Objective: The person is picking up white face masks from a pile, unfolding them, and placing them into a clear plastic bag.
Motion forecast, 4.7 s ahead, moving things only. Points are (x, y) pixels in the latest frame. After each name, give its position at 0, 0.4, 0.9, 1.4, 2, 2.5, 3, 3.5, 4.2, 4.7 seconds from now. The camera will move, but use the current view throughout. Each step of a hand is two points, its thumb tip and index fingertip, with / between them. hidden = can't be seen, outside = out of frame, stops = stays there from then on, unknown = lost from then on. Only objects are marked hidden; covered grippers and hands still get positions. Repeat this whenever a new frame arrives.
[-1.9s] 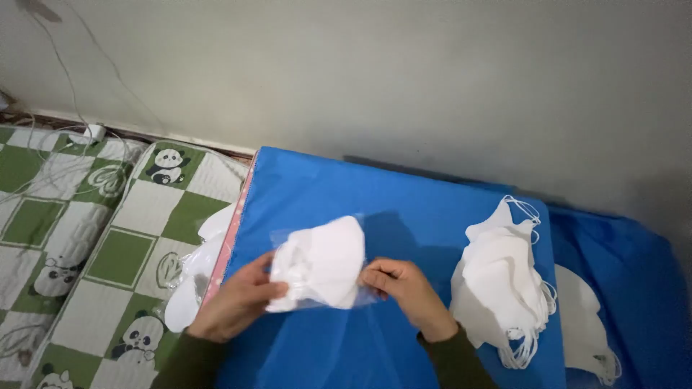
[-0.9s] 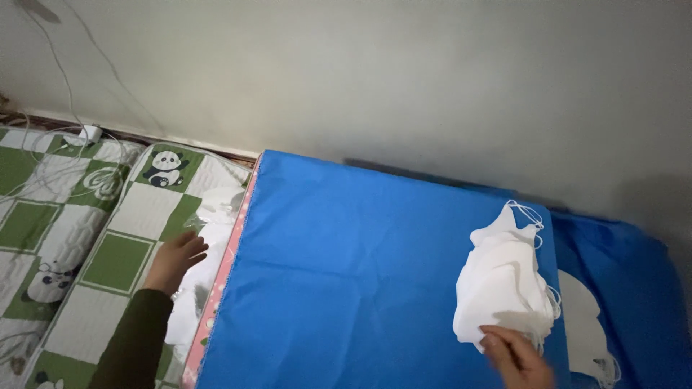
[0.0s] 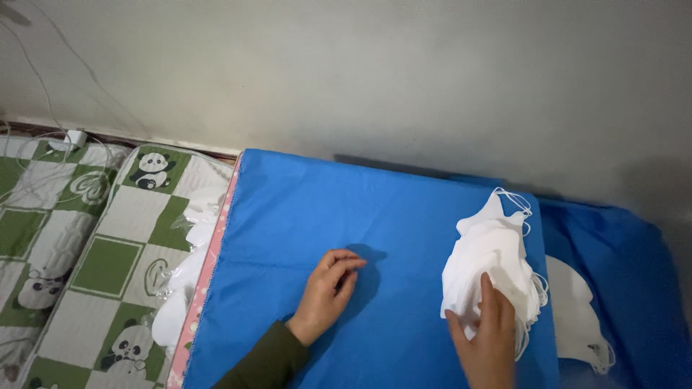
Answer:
white face mask: (487, 294) (496, 294) (509, 314) (367, 281) (371, 271) stops
white face mask: hidden hidden hidden hidden hidden (480, 290) (487, 293) (493, 295) (429, 322) (385, 293)
left hand: (356, 278)/(366, 265) (355, 279)/(364, 264) (358, 278)/(366, 263) (351, 283)/(354, 248) (334, 267)/(337, 254) (339, 269)/(337, 250) (337, 268)/(338, 253) (337, 267)/(338, 251) (353, 298)/(360, 250) (358, 304)/(366, 271)
right hand: (445, 315)/(482, 277) (453, 325)/(476, 283) (515, 335)/(517, 317) (398, 283)/(396, 260) (397, 284)/(395, 257) (441, 310)/(473, 281) (463, 322)/(475, 287) (467, 325)/(475, 300) (457, 354)/(460, 337) (417, 303)/(418, 281)

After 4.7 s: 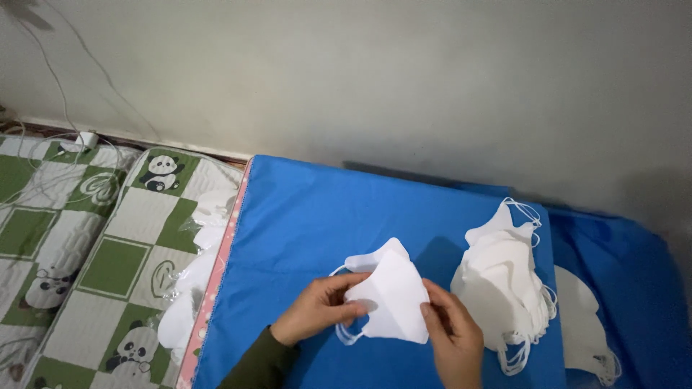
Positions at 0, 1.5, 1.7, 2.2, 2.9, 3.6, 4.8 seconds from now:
white face mask: (391, 299) (384, 278) (385, 278) (385, 278) (385, 278) (385, 278) hidden
white face mask: hidden hidden (487, 298) (495, 299) (506, 302) (431, 331) (384, 275)
left hand: (365, 310)/(373, 277) (338, 277)/(341, 262) (343, 279)/(339, 261) (345, 278)/(340, 259) (344, 279)/(339, 260) (355, 306)/(366, 258) (341, 276)/(342, 259)
right hand: (423, 310)/(425, 288) (409, 301)/(415, 277) (450, 315)/(472, 289) (465, 330)/(483, 290) (482, 327)/(489, 312) (437, 362)/(438, 335) (406, 280)/(410, 256)

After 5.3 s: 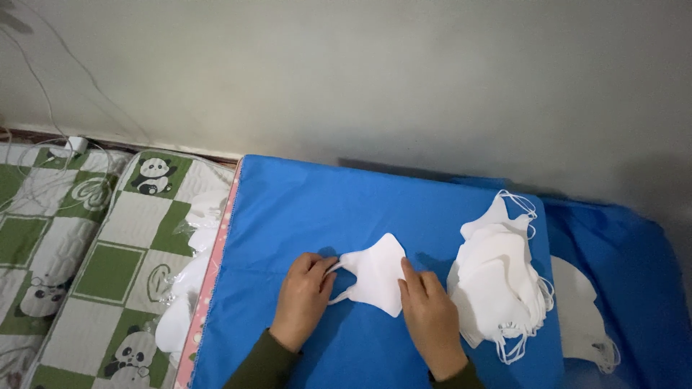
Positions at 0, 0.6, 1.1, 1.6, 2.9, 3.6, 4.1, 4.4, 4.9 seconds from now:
white face mask: hidden (483, 290) (485, 292) (486, 292) (383, 279) stops
white face mask: hidden hidden hidden hidden hidden (487, 287) (487, 287) (483, 287) (472, 302)
right hand: (401, 285)/(407, 260) (444, 300)/(495, 267) (450, 307)/(484, 268) (461, 300)/(484, 279) (406, 280)/(410, 262) (397, 276)/(399, 261) (448, 308)/(473, 280) (439, 297)/(495, 266) (464, 337)/(477, 298)

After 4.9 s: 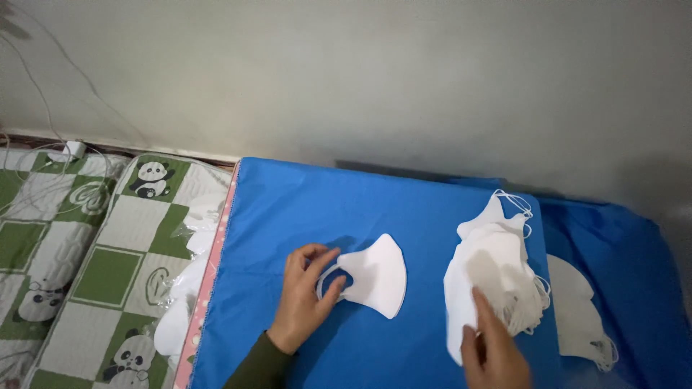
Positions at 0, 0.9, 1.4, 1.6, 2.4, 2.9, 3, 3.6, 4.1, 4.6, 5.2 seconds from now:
white face mask: (470, 303) (380, 271) (378, 275) (377, 275) (380, 274) (380, 274) (380, 274) hidden hidden hidden hidden
white face mask: hidden (491, 263) (491, 263) (491, 263) (491, 261) (495, 264) (501, 269) (386, 277) (379, 277) stops
left hand: (344, 281)/(339, 252) (334, 272)/(336, 255) (333, 280)/(337, 259) (331, 278)/(337, 262) (339, 277)/(334, 257) (339, 278)/(334, 256) (338, 277)/(333, 256) (348, 296)/(348, 253) (332, 277)/(338, 261) (329, 281)/(336, 263) (338, 281)/(331, 256)
right hand: (463, 338)/(475, 299) (401, 284)/(409, 258) (400, 287)/(404, 260) (399, 287)/(401, 263) (454, 252)/(488, 228) (488, 263)/(488, 236) (499, 266)/(495, 255) (418, 294)/(414, 268) (398, 292)/(400, 266) (397, 290)/(399, 266) (456, 261)/(484, 239)

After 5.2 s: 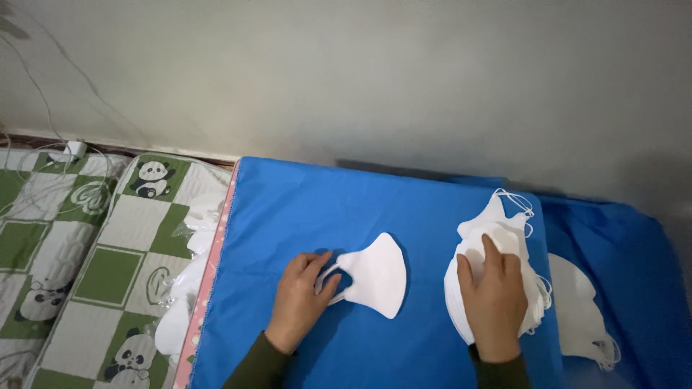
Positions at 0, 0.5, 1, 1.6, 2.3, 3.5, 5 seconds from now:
white face mask: (489, 260) (490, 259) (491, 260) (501, 269) (384, 275) stops
left hand: (338, 279)/(330, 254) (338, 278)/(330, 254) (337, 280)/(330, 254) (337, 278)/(328, 250) (344, 286)/(346, 253) (334, 284)/(333, 257) (336, 280)/(330, 254)
right hand: (456, 258)/(484, 236) (464, 250)/(481, 233) (467, 256)/(483, 235) (501, 273)/(502, 245) (413, 293)/(411, 265) (404, 289)/(406, 262) (502, 258)/(500, 240)

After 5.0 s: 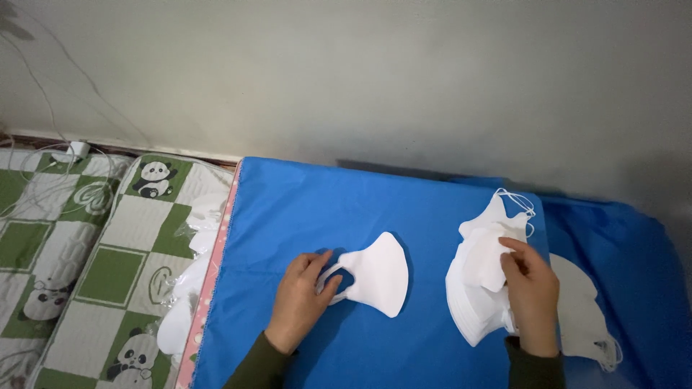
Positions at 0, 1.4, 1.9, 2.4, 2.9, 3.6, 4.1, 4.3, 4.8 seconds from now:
white face mask: (498, 263) (387, 278) (388, 273) (379, 275) (380, 271) (380, 271) (380, 271) (380, 271) hidden
white face mask: hidden (494, 261) (494, 261) (494, 261) (494, 261) (495, 259) (501, 269) (420, 288) (383, 276)
left hand: (337, 280)/(331, 254) (347, 284)/(346, 253) (336, 277)/(338, 250) (333, 281)/(338, 261) (336, 283)/(335, 256) (339, 281)/(332, 254) (340, 279)/(331, 246) (345, 297)/(343, 245) (336, 276)/(337, 253)
right hand: (503, 259)/(501, 241) (414, 292)/(415, 265) (416, 290)/(421, 259) (402, 291)/(401, 264) (424, 289)/(429, 263) (473, 253)/(489, 229) (507, 282)/(512, 244) (450, 321)/(450, 283) (401, 295)/(405, 263)

